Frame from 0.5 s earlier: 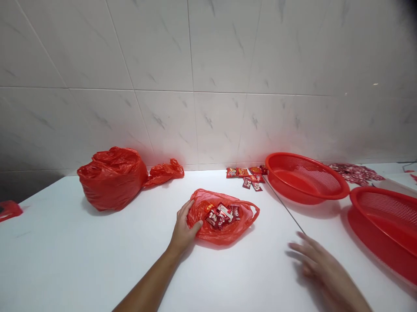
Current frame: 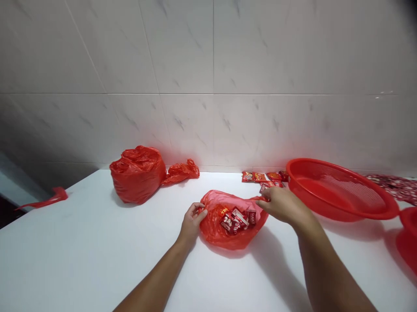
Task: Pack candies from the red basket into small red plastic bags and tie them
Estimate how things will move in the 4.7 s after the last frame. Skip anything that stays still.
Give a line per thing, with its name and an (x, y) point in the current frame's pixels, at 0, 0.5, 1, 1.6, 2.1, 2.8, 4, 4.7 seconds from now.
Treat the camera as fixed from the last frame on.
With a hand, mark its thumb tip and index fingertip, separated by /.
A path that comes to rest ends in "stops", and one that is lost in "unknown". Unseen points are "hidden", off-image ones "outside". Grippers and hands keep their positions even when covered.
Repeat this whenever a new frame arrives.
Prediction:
small red plastic bag: (231, 221) (243, 219) (264, 200) (258, 205) (256, 234) (256, 218) (234, 215) (262, 211)
left hand: (208, 211)/(205, 209) (207, 207)/(203, 207) (228, 157)/(217, 145) (237, 164)/(233, 152) (254, 186)/(258, 175) (260, 209)/(262, 172) (215, 194)/(212, 197) (254, 177)/(251, 185)
right hand: (262, 202)/(267, 209) (273, 191)/(275, 195) (302, 162)/(294, 161) (256, 185)/(254, 154) (242, 187)/(251, 205) (257, 189)/(260, 199) (266, 204)/(274, 207) (267, 191)/(273, 199)

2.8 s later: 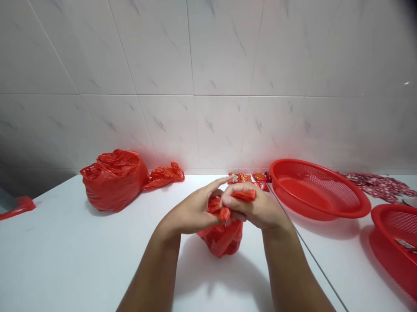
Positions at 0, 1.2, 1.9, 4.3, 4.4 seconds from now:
small red plastic bag: (222, 231) (210, 224) (230, 221) hidden hidden
left hand: (228, 220)/(234, 179) (191, 202)/(188, 205) (224, 186)/(223, 193) unknown
right hand: (222, 199)/(228, 210) (243, 211)/(251, 214) (235, 200)/(243, 208) (221, 208)/(219, 197) (220, 209)/(217, 196)

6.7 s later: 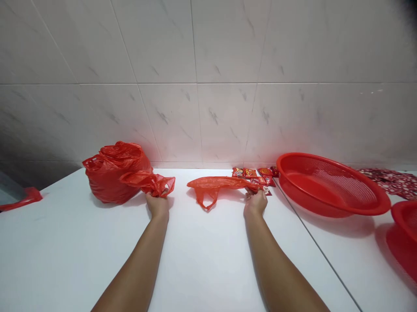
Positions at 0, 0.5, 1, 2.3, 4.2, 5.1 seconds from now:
small red plastic bag: (216, 186) (217, 179) (217, 181) (215, 195) (240, 260) (241, 252)
right hand: (256, 188)/(255, 187) (248, 185)/(248, 184) (241, 184)/(238, 194) (235, 197)/(224, 204) (258, 276)/(245, 227) (249, 241)/(246, 232)

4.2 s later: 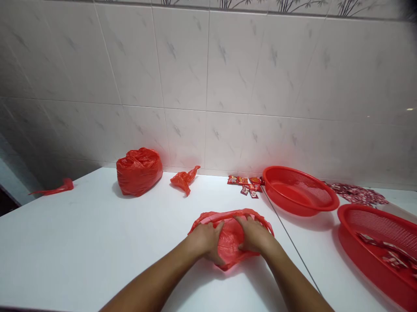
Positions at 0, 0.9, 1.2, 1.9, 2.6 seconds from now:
small red plastic bag: (229, 237) (231, 229) (230, 234) (226, 229) (227, 227)
left hand: (227, 264)/(223, 222) (219, 231)/(228, 225) (225, 231)/(231, 229) (220, 245)/(220, 217) (220, 240)/(225, 225)
right hand: (242, 248)/(235, 216) (236, 223)/(236, 220) (232, 238)/(235, 222) (235, 247)/(227, 219) (242, 217)/(238, 212)

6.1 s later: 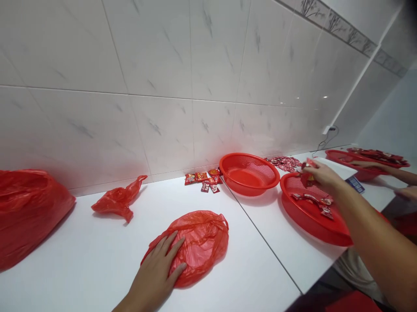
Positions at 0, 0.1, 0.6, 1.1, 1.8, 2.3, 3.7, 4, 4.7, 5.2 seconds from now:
small red plastic bag: (192, 246) (192, 247) (184, 253) (186, 249) (186, 245) (176, 221) (173, 260) (176, 247) (164, 257) (170, 238)
handful of wrapped candies: (306, 175) (304, 170) (189, 249) (188, 232) (190, 237) (179, 221) hidden hidden hidden hidden
left hand: (181, 261)/(184, 239) (182, 261)/(184, 239) (183, 274)/(169, 233) (183, 276)/(174, 235) (153, 239)/(147, 232) (121, 196)/(118, 179) (166, 216)/(166, 224) (155, 213)/(149, 219) (171, 213)/(178, 208) (164, 200)/(168, 208)
right hand: (297, 168)/(302, 167) (295, 165)/(301, 162) (183, 260)/(176, 250) (190, 225)/(187, 221) (213, 212)/(222, 216) (219, 178)/(226, 191) (163, 208)/(170, 237) (170, 192)/(157, 215) (176, 208)/(164, 210) (168, 197)/(165, 196)

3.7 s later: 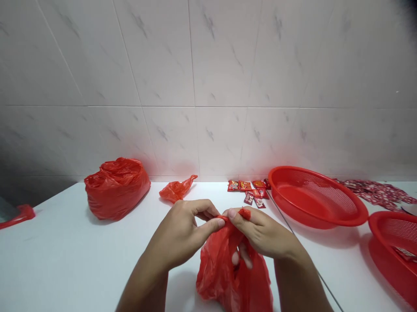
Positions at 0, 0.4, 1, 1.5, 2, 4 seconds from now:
small red plastic bag: (231, 269) (235, 256) (221, 259) (225, 241) (210, 222) hidden
left hand: (225, 219)/(223, 226) (215, 212)/(209, 217) (228, 217)/(234, 213) (222, 202)/(223, 210) (186, 198)/(184, 210) (83, 274)/(88, 263)
right hand: (225, 211)/(225, 241) (232, 197)/(216, 215) (232, 213)/(222, 212) (225, 200)/(221, 197) (242, 197)/(251, 213) (223, 235)/(230, 246)

